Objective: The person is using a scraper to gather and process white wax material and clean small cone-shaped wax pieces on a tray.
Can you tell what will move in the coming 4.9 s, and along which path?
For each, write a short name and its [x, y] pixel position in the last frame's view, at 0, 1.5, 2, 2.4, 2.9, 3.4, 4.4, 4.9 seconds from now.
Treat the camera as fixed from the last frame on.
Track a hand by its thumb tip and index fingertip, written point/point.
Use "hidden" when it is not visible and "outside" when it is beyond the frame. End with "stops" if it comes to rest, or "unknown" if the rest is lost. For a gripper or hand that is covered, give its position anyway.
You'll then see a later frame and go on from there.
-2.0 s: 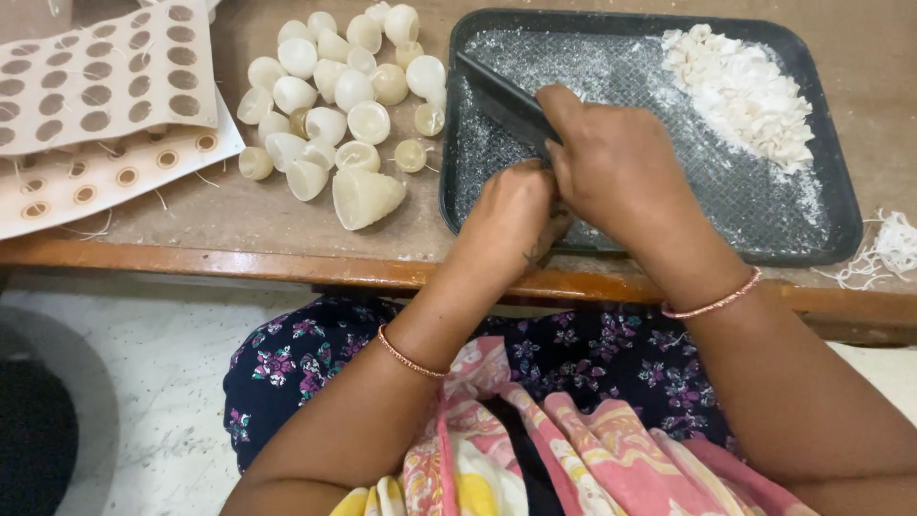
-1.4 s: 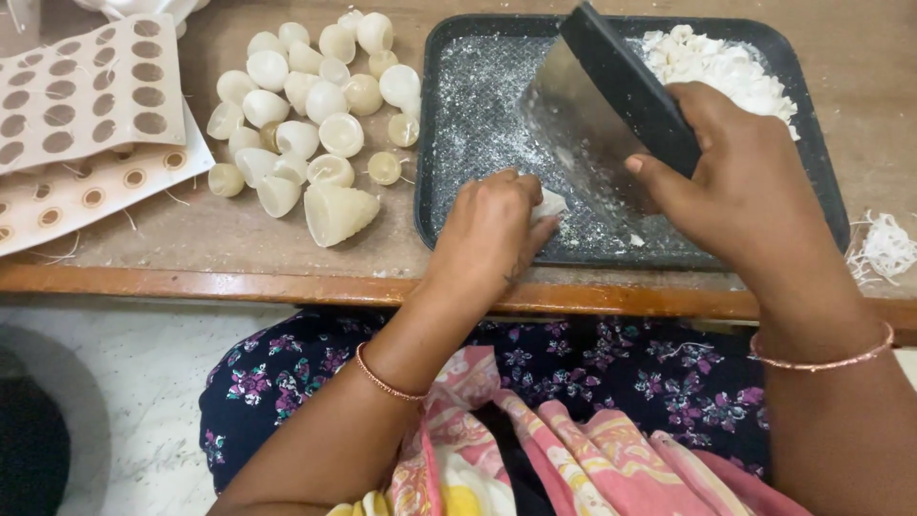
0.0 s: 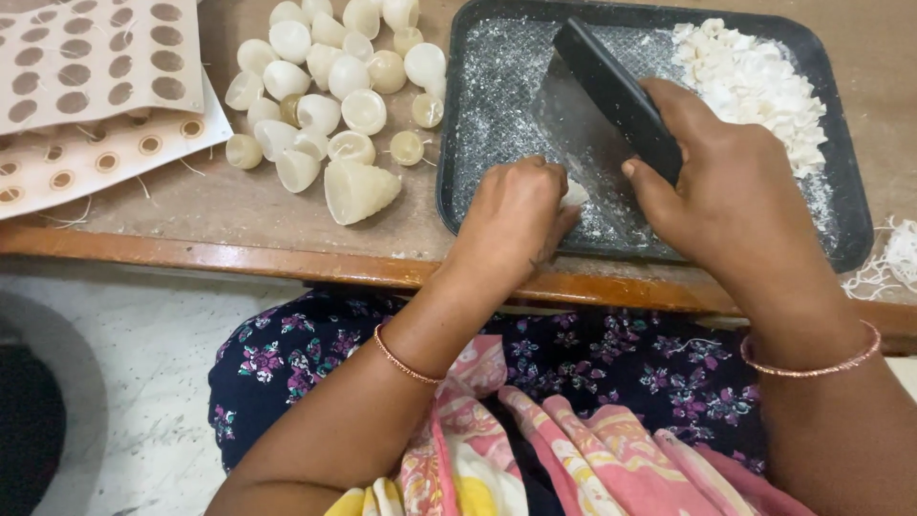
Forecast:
metal bench scraper with black handle: [605, 122] [616, 115] [601, 130] [559, 94] [597, 110] [590, 128] [588, 113] [597, 121]
right hand: [633, 172]/[649, 89] [635, 165]/[660, 84] [630, 179]/[647, 98] [584, 135]/[592, 62] [620, 155]/[641, 76] [615, 170]/[630, 90] [608, 162]/[627, 81] [619, 170]/[634, 90]

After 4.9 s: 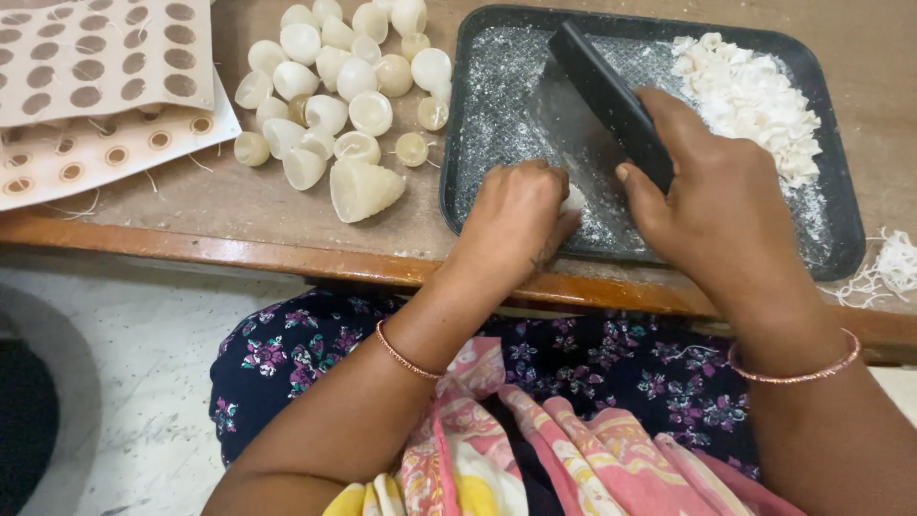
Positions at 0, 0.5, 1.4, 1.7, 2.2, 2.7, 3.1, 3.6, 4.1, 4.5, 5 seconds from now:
metal bench scraper with black handle: [600, 125] [589, 149] [599, 121] [581, 120] [520, 103] [605, 110] [592, 132] [514, 106] [601, 117] [591, 121] [535, 110]
right hand: [621, 174]/[638, 96] [623, 199]/[630, 114] [624, 170]/[641, 89] [608, 172]/[616, 89] [568, 134]/[550, 77] [627, 158]/[639, 77] [621, 180]/[625, 97] [560, 141]/[549, 86] [624, 163]/[643, 80] [618, 170]/[627, 93] [568, 145]/[565, 79]

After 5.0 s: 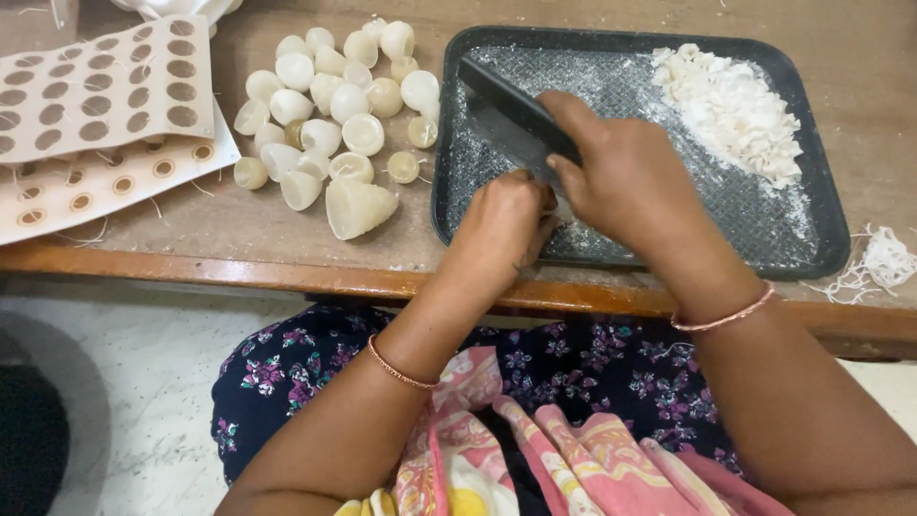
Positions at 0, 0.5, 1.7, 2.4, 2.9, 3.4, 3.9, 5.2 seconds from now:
metal bench scraper with black handle: [520, 126] [568, 139] [528, 125] [607, 129] [589, 139] [571, 146] [586, 125] [583, 143]
right hand: [553, 158]/[547, 96] [596, 180]/[605, 105] [559, 150]/[555, 83] [628, 166]/[651, 93] [614, 182]/[625, 110] [600, 192]/[606, 121] [605, 165]/[624, 91] [620, 181]/[627, 106]

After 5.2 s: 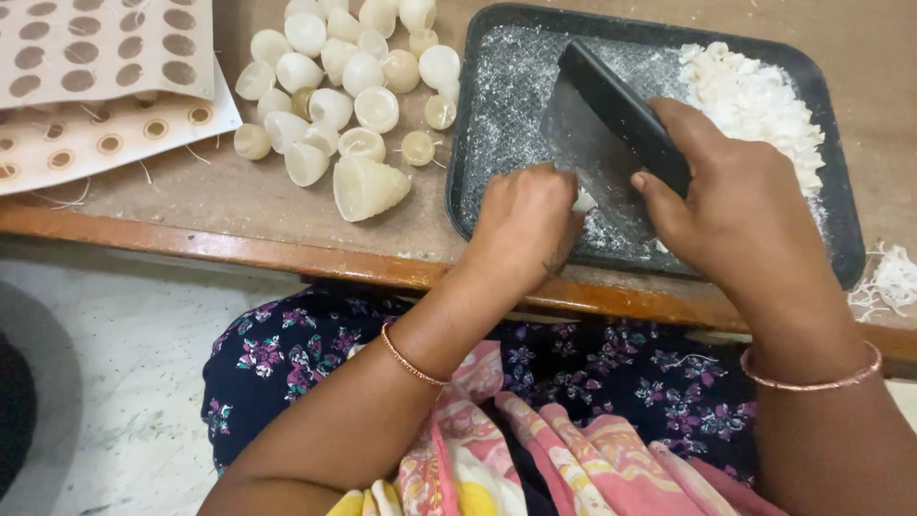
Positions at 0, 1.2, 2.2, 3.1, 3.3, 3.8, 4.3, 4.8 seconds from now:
metal bench scraper with black handle: [612, 136] [608, 145] [619, 145] [608, 149] [606, 151] [576, 107] [591, 112] [603, 119]
right hand: [646, 180]/[662, 101] [638, 192]/[650, 111] [644, 197]/[660, 113] [639, 196]/[653, 113] [639, 199]/[648, 121] [601, 142]/[611, 69] [611, 154]/[631, 76] [623, 167]/[643, 89]

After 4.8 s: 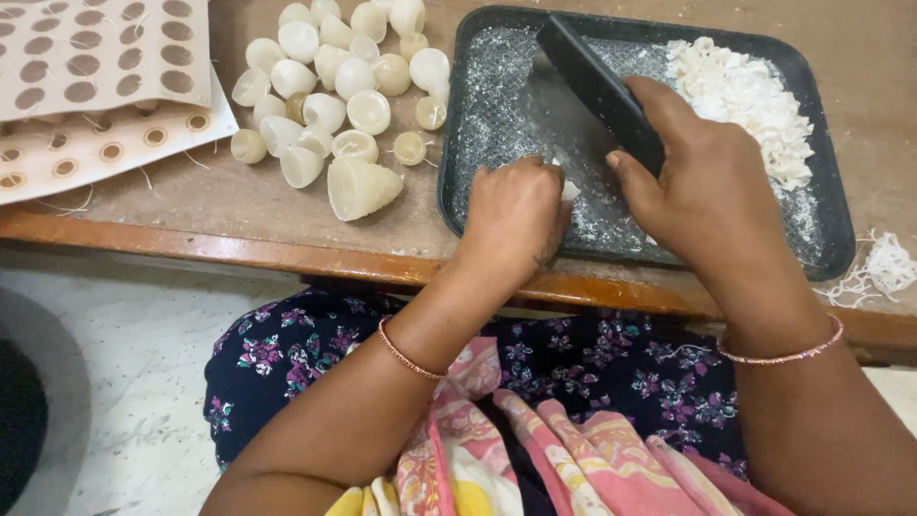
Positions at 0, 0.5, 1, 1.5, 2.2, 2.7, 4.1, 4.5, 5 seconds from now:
metal bench scraper with black handle: [590, 115] [589, 134] [555, 109] [582, 115] [569, 99] [591, 128] [614, 137] [542, 117] [581, 119]
right hand: [611, 162]/[628, 83] [622, 174]/[631, 95] [586, 148]/[589, 82] [606, 159]/[619, 79] [590, 136]/[604, 61] [623, 172]/[634, 89] [649, 179]/[651, 97] [576, 158]/[574, 86] [612, 158]/[622, 79]

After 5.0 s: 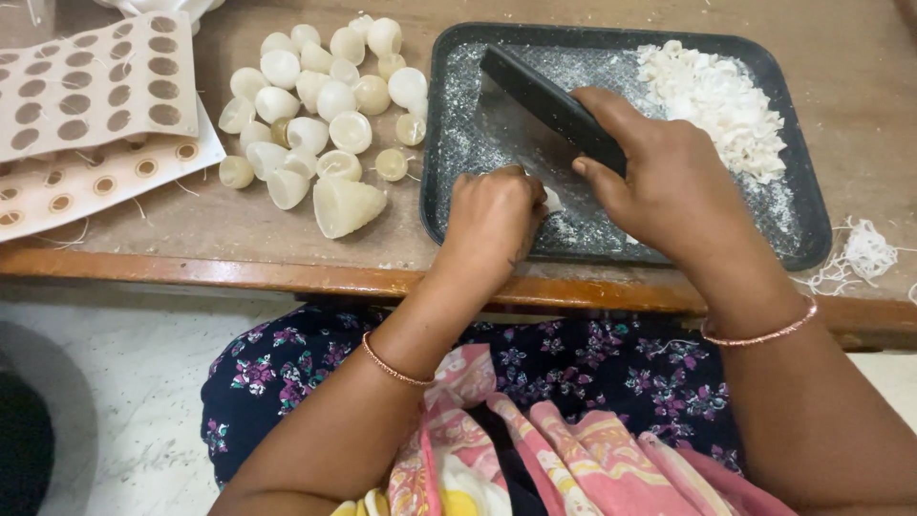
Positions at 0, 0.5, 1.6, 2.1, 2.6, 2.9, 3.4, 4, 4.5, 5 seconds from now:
metal bench scraper with black handle: [546, 129] [538, 135] [525, 147] [584, 115] [556, 145] [555, 141] [481, 133] [546, 146] [538, 141] [503, 123]
right hand: [579, 165]/[581, 90] [571, 169]/[565, 99] [565, 185]/[552, 125] [607, 154]/[618, 84] [587, 185]/[592, 108] [591, 178]/[585, 106] [534, 164]/[511, 115] [579, 180]/[575, 109] [571, 177]/[563, 112] [542, 153]/[530, 89]

